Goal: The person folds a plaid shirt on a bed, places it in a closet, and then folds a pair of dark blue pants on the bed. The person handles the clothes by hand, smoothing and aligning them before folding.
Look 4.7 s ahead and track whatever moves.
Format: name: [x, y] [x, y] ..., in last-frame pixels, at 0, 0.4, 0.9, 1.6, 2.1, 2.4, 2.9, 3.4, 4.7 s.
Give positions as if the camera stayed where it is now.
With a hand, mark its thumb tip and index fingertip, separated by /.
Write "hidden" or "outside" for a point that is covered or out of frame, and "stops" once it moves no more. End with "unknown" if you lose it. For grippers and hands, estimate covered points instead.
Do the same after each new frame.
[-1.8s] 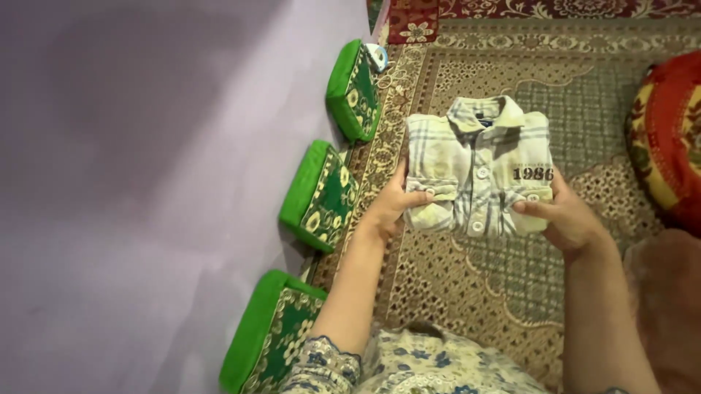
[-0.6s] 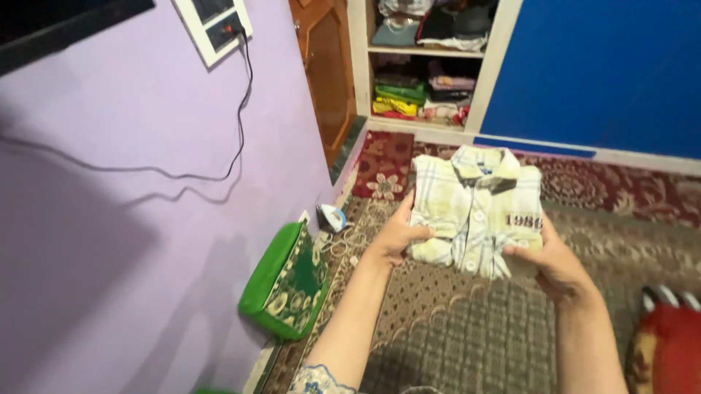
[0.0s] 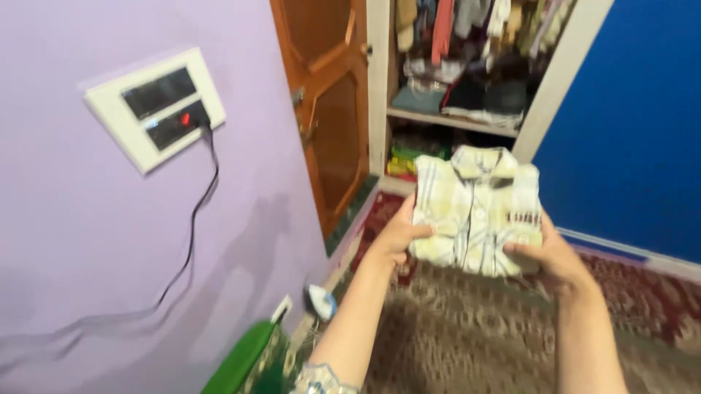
folded plaid shirt: [476, 213] [468, 148] [457, 111] [429, 93] [402, 54] [392, 36] [395, 27] [379, 33] [372, 22]
left hand: [435, 226]/[419, 189] [438, 164]/[431, 140] [435, 126]/[422, 107] [414, 107]/[409, 98] [390, 65]/[389, 56] [380, 42]/[378, 36] [384, 35]/[387, 25] [369, 46]/[365, 41] [384, 29]/[382, 23]
right hand: [506, 245]/[521, 197] [485, 170]/[499, 146] [468, 130]/[482, 110] [438, 102]/[448, 92] [406, 64]/[414, 58] [397, 45]/[406, 39] [404, 42]/[412, 35] [388, 42]/[397, 33] [386, 29]/[390, 23]

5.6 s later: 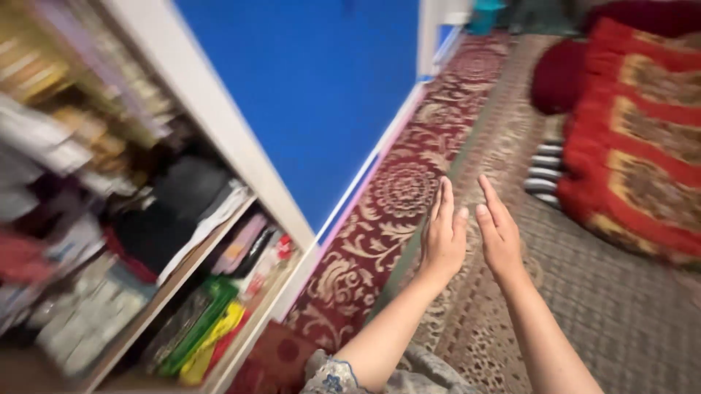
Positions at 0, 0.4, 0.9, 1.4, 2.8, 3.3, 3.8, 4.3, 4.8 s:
left hand: [463, 211]/[448, 180] [698, 235]/[694, 199] outside outside unknown
right hand: [480, 206]/[480, 177] outside outside outside unknown

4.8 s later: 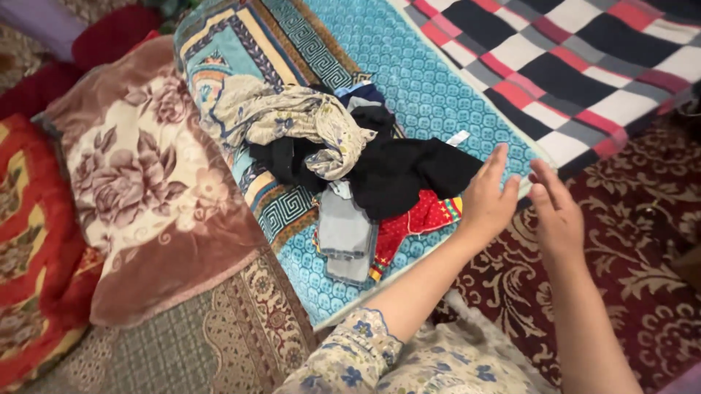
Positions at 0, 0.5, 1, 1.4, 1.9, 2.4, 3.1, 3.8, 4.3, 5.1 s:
dark blue pants with light blue trim: [359, 94] [359, 94] [359, 94] [359, 94] [358, 101] [352, 106] [423, 111] [545, 23] outside outside
left hand: [515, 178]/[505, 146] [461, 136]/[441, 116] [429, 110]/[413, 98] [402, 122]/[385, 110] [383, 125]/[382, 127] [371, 123]/[365, 110] [437, 155]/[439, 149] [456, 98]/[478, 112] [563, 46]/[566, 47] outside
right hand: [534, 185]/[534, 163] [478, 119]/[471, 104] [431, 100]/[423, 93] [412, 111]/[406, 106] [429, 120]/[423, 117] [430, 124]/[424, 121] [430, 127]/[441, 123] outside outside outside

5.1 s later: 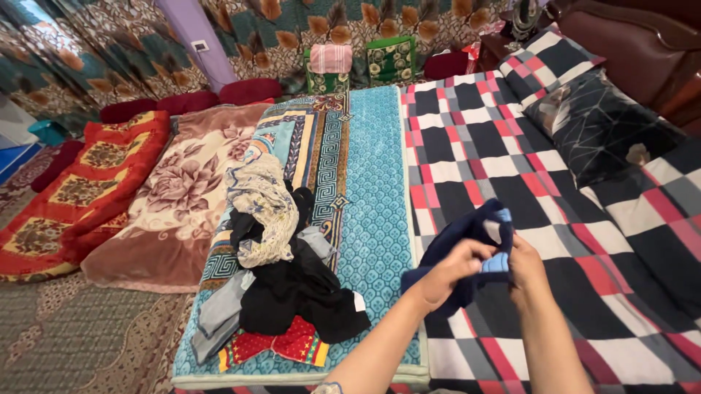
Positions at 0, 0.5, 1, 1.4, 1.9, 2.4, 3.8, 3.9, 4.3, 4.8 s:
dark blue pants with light blue trim: [466, 254] [469, 273] [497, 244] [520, 243] [518, 248] [505, 250] [522, 259] [518, 263] [518, 248] [511, 231]
left hand: [479, 262]/[489, 252] [447, 233]/[449, 227] [460, 202]/[472, 207] [517, 221]/[491, 210] [472, 204]/[475, 206] [472, 226]/[462, 216] [518, 240]/[508, 229] [501, 236]/[488, 227] [497, 228]/[494, 227] [504, 221]/[485, 217]
right hand: [489, 241]/[492, 230] [487, 232]/[496, 231] [523, 209]/[508, 204] [520, 204]/[518, 191] [512, 240]/[511, 228] [498, 223]/[492, 207] [520, 212]/[522, 209] [517, 219]/[518, 217] [505, 227]/[507, 220] [506, 233]/[507, 226]

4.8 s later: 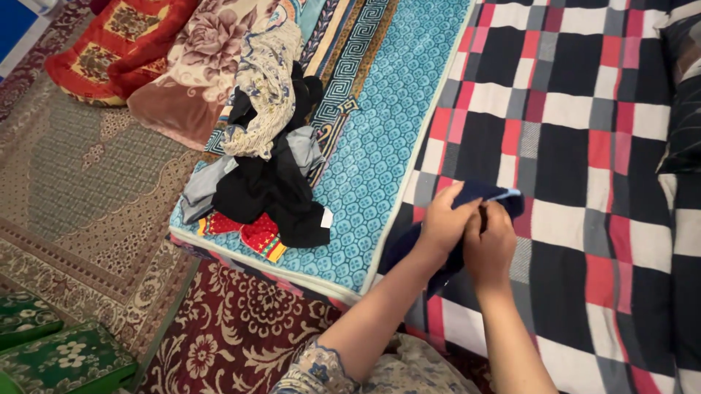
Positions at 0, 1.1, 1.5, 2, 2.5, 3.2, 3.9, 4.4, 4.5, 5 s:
dark blue pants with light blue trim: [471, 217] [453, 228] [461, 211] [460, 239] [475, 247] [461, 258] [473, 245] [446, 253] [445, 256] [435, 243]
left hand: [480, 198]/[466, 183] [429, 193]/[408, 185] [452, 216]/[443, 197] [452, 178]/[459, 177] [454, 198]/[453, 199] [462, 206]/[462, 205] [459, 224]/[461, 214] [456, 201]/[457, 193] [454, 202]/[454, 194] [446, 210]/[441, 193]
right hand: [476, 213]/[480, 205] [511, 199]/[506, 204] [496, 188]/[493, 194] [490, 203]/[502, 189] [520, 202]/[511, 196] [484, 225]/[492, 215] [526, 209]/[532, 209] [468, 242]/[463, 225] [468, 244]/[463, 218] [458, 233]/[463, 224]

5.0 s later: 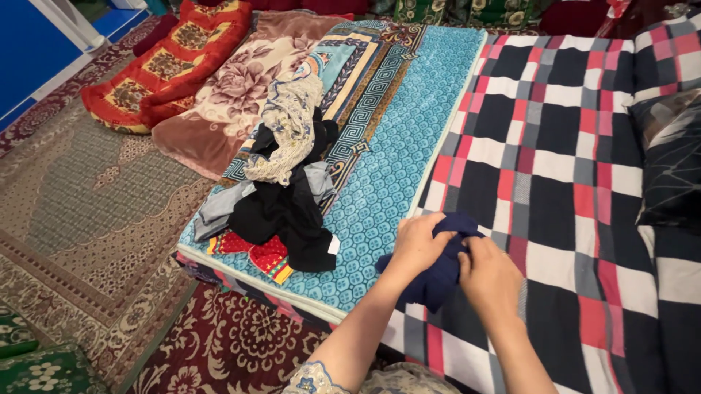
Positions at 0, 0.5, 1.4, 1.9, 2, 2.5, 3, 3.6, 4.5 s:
dark blue pants with light blue trim: [441, 263] [448, 246] [472, 233] [484, 240] [478, 244] [459, 251] [438, 244] [451, 251] [458, 255]
left hand: [452, 232]/[448, 218] [443, 229]/[446, 219] [432, 241]/[428, 233] [476, 233]/[477, 222] [461, 228]/[465, 221] [451, 207]/[432, 226] [428, 199]/[434, 200] [428, 203]/[430, 208] [459, 214]/[455, 211]
right hand: [462, 255]/[467, 247] [458, 265]/[460, 263] [515, 248]/[511, 254] [521, 249]/[514, 251] [516, 252]/[509, 255] [512, 232]/[514, 234] [455, 250]/[456, 244] [478, 247]/[481, 247] [469, 241]/[463, 237]

